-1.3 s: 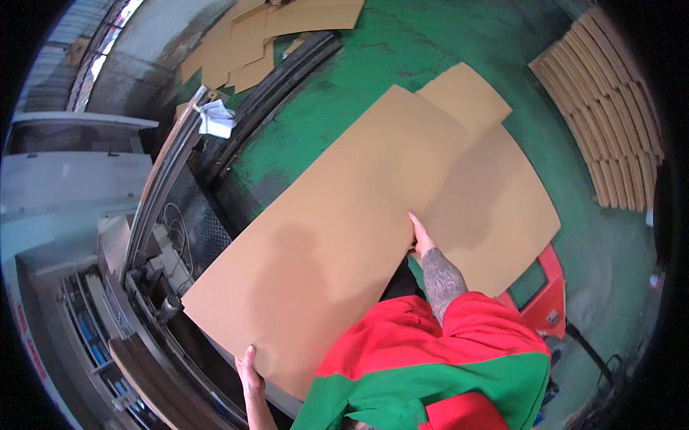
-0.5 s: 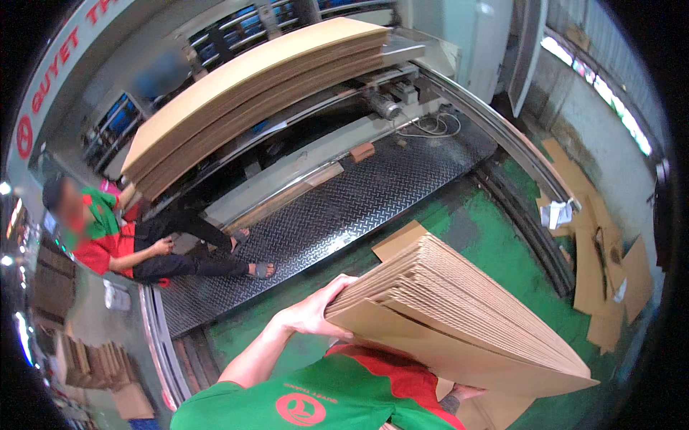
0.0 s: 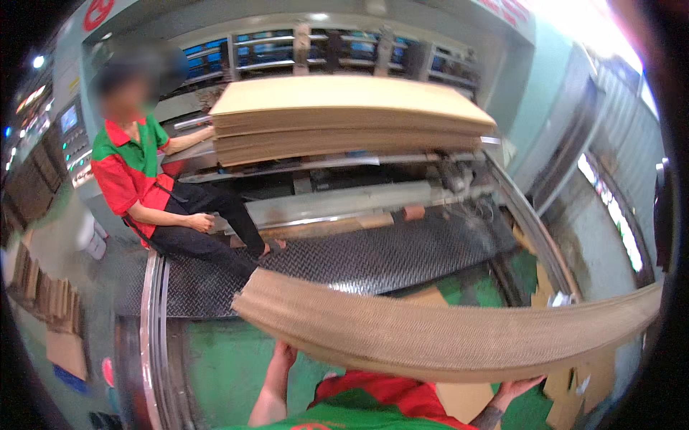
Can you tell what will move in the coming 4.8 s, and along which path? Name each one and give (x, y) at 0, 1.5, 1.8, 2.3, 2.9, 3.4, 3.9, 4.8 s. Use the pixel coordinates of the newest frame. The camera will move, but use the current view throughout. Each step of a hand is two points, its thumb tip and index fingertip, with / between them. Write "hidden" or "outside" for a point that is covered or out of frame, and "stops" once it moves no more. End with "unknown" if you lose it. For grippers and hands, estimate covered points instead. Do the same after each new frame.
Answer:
stack of long brown cardboard sheets: (431, 339) (344, 103) (362, 72) (362, 72) (362, 72) hidden hidden hidden
stack of long brown cardboard sheets: (428, 298) (428, 298) (428, 298) (428, 298) (428, 298) (428, 298) (440, 374) (466, 395)
left hand: (281, 325)/(286, 316) (211, 80)/(224, 88) (206, 74)/(199, 90) (321, 259)/(326, 257) (387, 308)/(378, 303) (411, 303)/(399, 300) (409, 298)/(399, 300) (441, 352)/(440, 349)
right hand: (544, 374)/(538, 357) (411, 92)/(417, 110) (430, 133)/(426, 148) (326, 421)/(318, 427) (426, 407)/(421, 411) (409, 383)/(413, 394) (403, 401)/(413, 409) (411, 409)/(415, 420)

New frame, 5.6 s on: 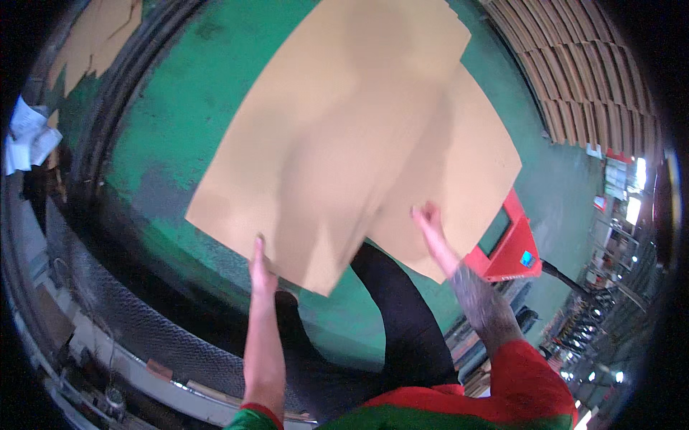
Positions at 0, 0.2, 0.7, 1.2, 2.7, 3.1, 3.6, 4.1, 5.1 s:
stack of long brown cardboard sheets: (328, 134) (344, 141) (428, 178) (377, 164) (328, 168) (328, 167) (346, 167) (336, 395) (401, 412)
left hand: (259, 239)/(262, 235) (295, 280)/(285, 273) (380, 325)/(387, 312) (312, 290)/(323, 280) (235, 306)/(240, 280) (241, 298)/(238, 278) (301, 307)/(260, 279) outside unknown
right hand: (412, 212)/(430, 205) (428, 154)/(431, 161) (500, 177)/(523, 173) (384, 187)/(429, 146) (369, 160)/(318, 140) (363, 156)/(317, 139) (371, 160)/(334, 146) (438, 330)/(365, 308) (391, 198)/(359, 206)

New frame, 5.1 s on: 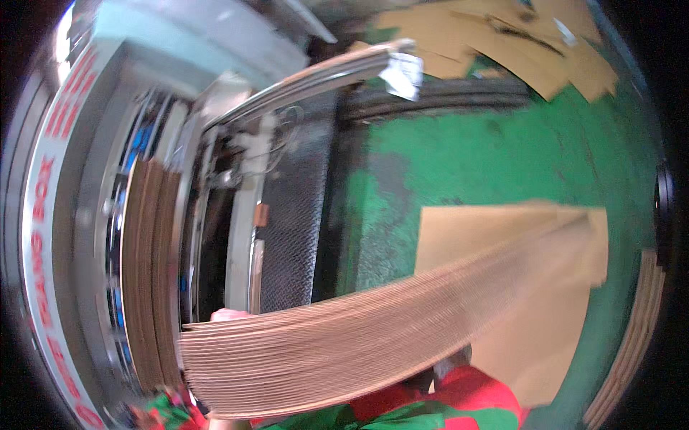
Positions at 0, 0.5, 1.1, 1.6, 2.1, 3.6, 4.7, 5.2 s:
stack of long brown cardboard sheets: (388, 333) (311, 363) (177, 346) (114, 328) (123, 317) (113, 301) hidden hidden
left hand: (218, 348)/(223, 327) (218, 421)/(218, 402) (215, 422)/(213, 410) (123, 384)/(124, 376) (127, 369)/(124, 364) (131, 358)/(125, 360) (393, 245)/(388, 252) (431, 232)/(431, 240)
right hand: (479, 295)/(464, 285) (479, 308)/(467, 285) (180, 286)/(177, 268) (103, 252)/(106, 249) (111, 257)/(124, 248) (384, 373)/(394, 374) (407, 350)/(424, 356) (420, 337)/(439, 343)

